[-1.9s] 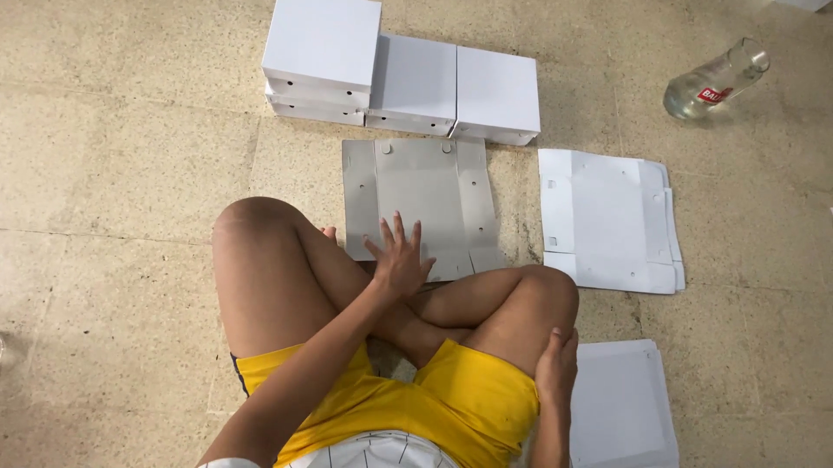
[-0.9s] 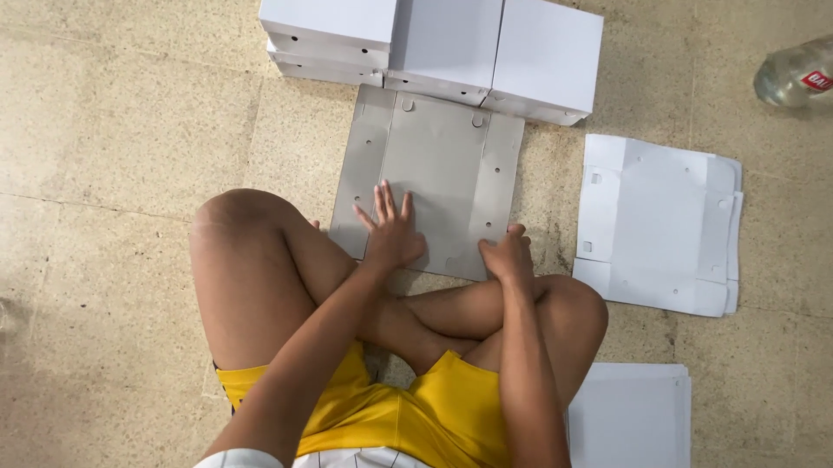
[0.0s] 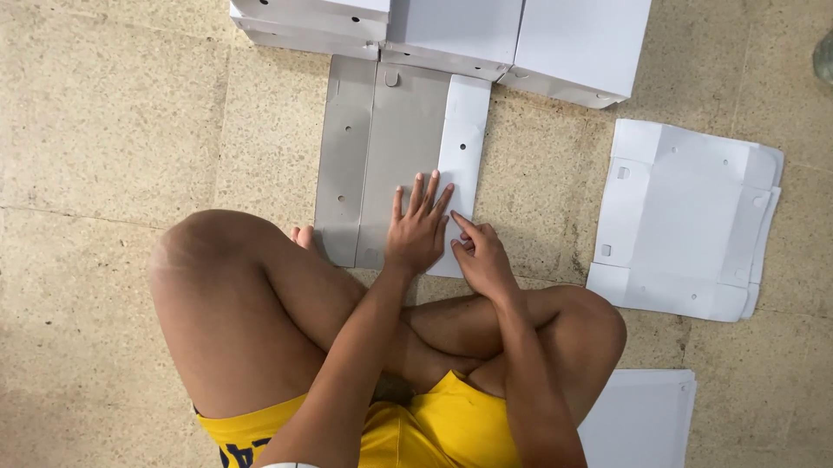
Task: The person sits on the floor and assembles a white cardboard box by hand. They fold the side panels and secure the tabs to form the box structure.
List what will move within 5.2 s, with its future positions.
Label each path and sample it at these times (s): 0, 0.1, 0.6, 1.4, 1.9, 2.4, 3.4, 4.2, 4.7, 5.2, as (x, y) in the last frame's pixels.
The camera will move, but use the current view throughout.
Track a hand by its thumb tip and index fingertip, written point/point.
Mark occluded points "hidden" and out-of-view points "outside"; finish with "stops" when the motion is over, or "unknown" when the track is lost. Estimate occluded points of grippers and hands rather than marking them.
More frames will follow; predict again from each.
white and grey cardboard box blank: (411, 169) (410, 169) (404, 166) (407, 166) (410, 167) (406, 166) (422, 186) (439, 183) (437, 190) (439, 180)
left hand: (445, 218)/(455, 187) (444, 218)/(454, 187) (443, 218)/(453, 185) (444, 217)/(453, 184) (445, 216)/(454, 184) (444, 215)/(452, 182) (371, 196)/(328, 178) (407, 254)/(411, 225) (381, 250)/(408, 221) (379, 217)/(387, 208)
right hand: (454, 244)/(455, 219) (454, 240)/(455, 226) (464, 242)/(465, 246) (483, 152)/(483, 155) (490, 105)/(489, 109) (486, 128)/(484, 131) (442, 272)/(453, 247) (448, 257)/(470, 235) (435, 259)/(459, 255) (421, 259)/(464, 234)

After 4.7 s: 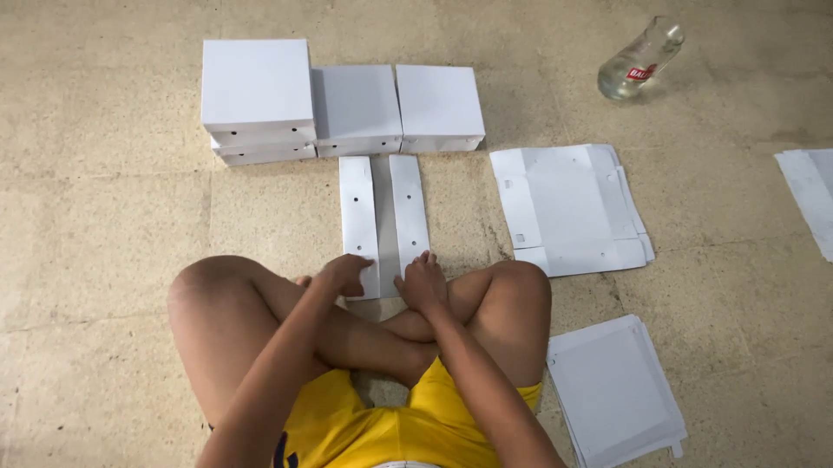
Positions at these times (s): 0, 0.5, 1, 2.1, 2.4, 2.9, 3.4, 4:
left hand: (356, 287)/(372, 260) (349, 268)/(354, 259) (352, 268)/(355, 257) (357, 231)/(357, 199) (351, 253)/(357, 196) (351, 294)/(346, 282) (371, 314)/(363, 322) (377, 314)/(370, 322)
right hand: (398, 274)/(417, 270) (383, 268)/(411, 245) (372, 272)/(410, 246) stops

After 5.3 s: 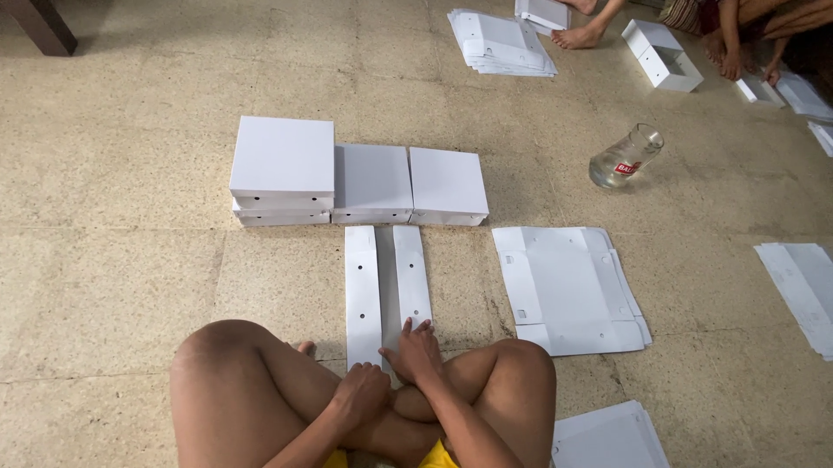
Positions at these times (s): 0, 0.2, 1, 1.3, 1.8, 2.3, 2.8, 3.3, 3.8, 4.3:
left hand: (379, 387)/(377, 396) (381, 390)/(376, 401) (380, 388)/(376, 399) (384, 387)/(377, 398) (381, 386)/(377, 397) (381, 387)/(375, 397) (385, 389)/(376, 401) (377, 384)/(376, 398) (380, 311)/(374, 296) (364, 282)/(364, 272)
right hand: (381, 350)/(411, 317) (381, 348)/(412, 317) (382, 348)/(411, 316) (382, 348)/(410, 316) (381, 348)/(410, 316) (380, 348)/(411, 316) (382, 348)/(410, 317) (381, 347)/(411, 316) (386, 351)/(412, 321) (418, 291)/(421, 285)

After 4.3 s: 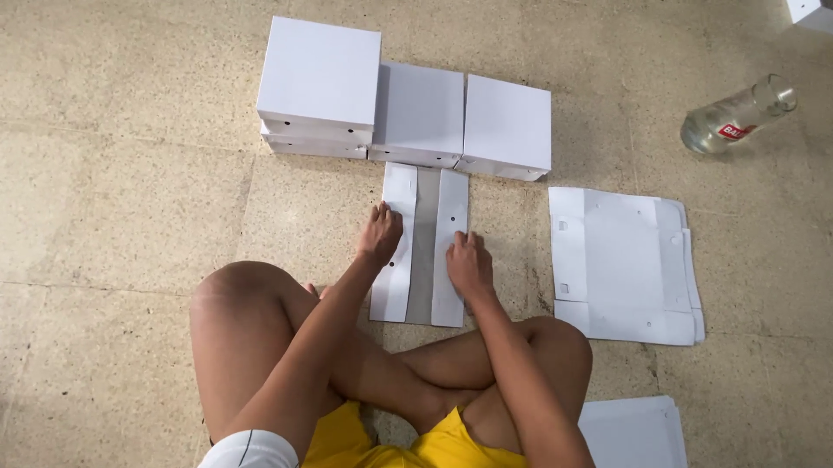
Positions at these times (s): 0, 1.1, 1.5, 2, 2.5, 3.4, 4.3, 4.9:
left hand: (394, 228)/(395, 216) (405, 214)/(400, 180) (408, 220)/(407, 180) (410, 220)/(412, 182) (411, 220)/(414, 185) (408, 221)/(412, 181) (412, 218)/(417, 192) (376, 284)/(385, 259)
right hand: (452, 248)/(456, 242) (440, 213)/(451, 184) (439, 215)/(455, 183) (440, 216)/(452, 184) (440, 215)/(453, 184) (440, 214)/(451, 188) (451, 218)/(462, 192) (445, 304)/(462, 277)

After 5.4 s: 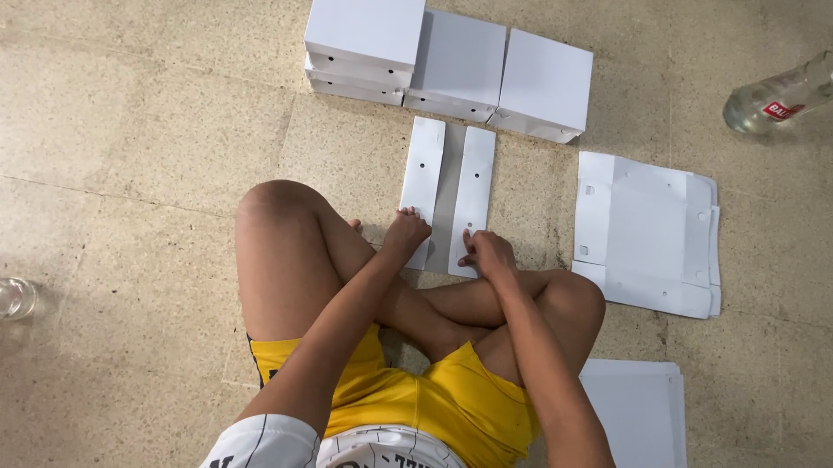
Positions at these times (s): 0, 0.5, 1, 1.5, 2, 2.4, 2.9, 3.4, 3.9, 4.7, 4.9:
white and grey cardboard box blank: (445, 196) (443, 198) (445, 197) (445, 192) (446, 192) (448, 184) (445, 183) (445, 181) (445, 184) (443, 174) (443, 168)
left hand: (407, 235)/(416, 232) (416, 253)/(410, 212) (403, 222)/(416, 187) (397, 244)/(398, 222) (387, 225)/(388, 222) (387, 201)/(397, 168) (389, 222)/(389, 215) (411, 258)/(392, 227) (399, 256)/(389, 225) (414, 233)/(395, 219) (398, 208)/(395, 198)
right hand: (465, 261)/(473, 259) (446, 252)/(473, 228) (491, 251)/(510, 218) (482, 256)/(494, 228) (461, 273)/(499, 231) (476, 275)/(503, 225) (490, 254)/(492, 240) (491, 223)/(518, 191) (486, 226)/(487, 216) (464, 236)/(496, 218) (475, 218)/(502, 212)

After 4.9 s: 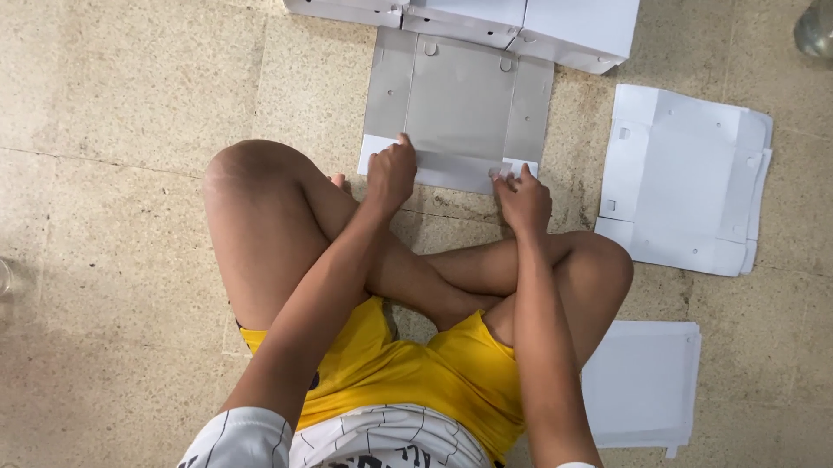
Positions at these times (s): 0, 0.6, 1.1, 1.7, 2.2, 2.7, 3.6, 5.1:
white and grey cardboard box blank: (457, 114) (457, 117) (458, 116) (456, 116) (455, 117) (454, 133) stops
left hand: (404, 164)/(400, 151) (420, 190)/(416, 161) (421, 181)/(419, 156) (421, 179)/(415, 159) (411, 177)/(415, 160) (417, 195)/(414, 168) (434, 188)/(421, 180) (437, 190)/(420, 171)
right hand: (494, 177)/(525, 166) (477, 190)/(480, 165) (465, 184)/(479, 172) (469, 179)/(481, 185) (467, 179)/(477, 172) (463, 200)/(478, 181) (474, 192)/(494, 198) (469, 201)/(493, 196)

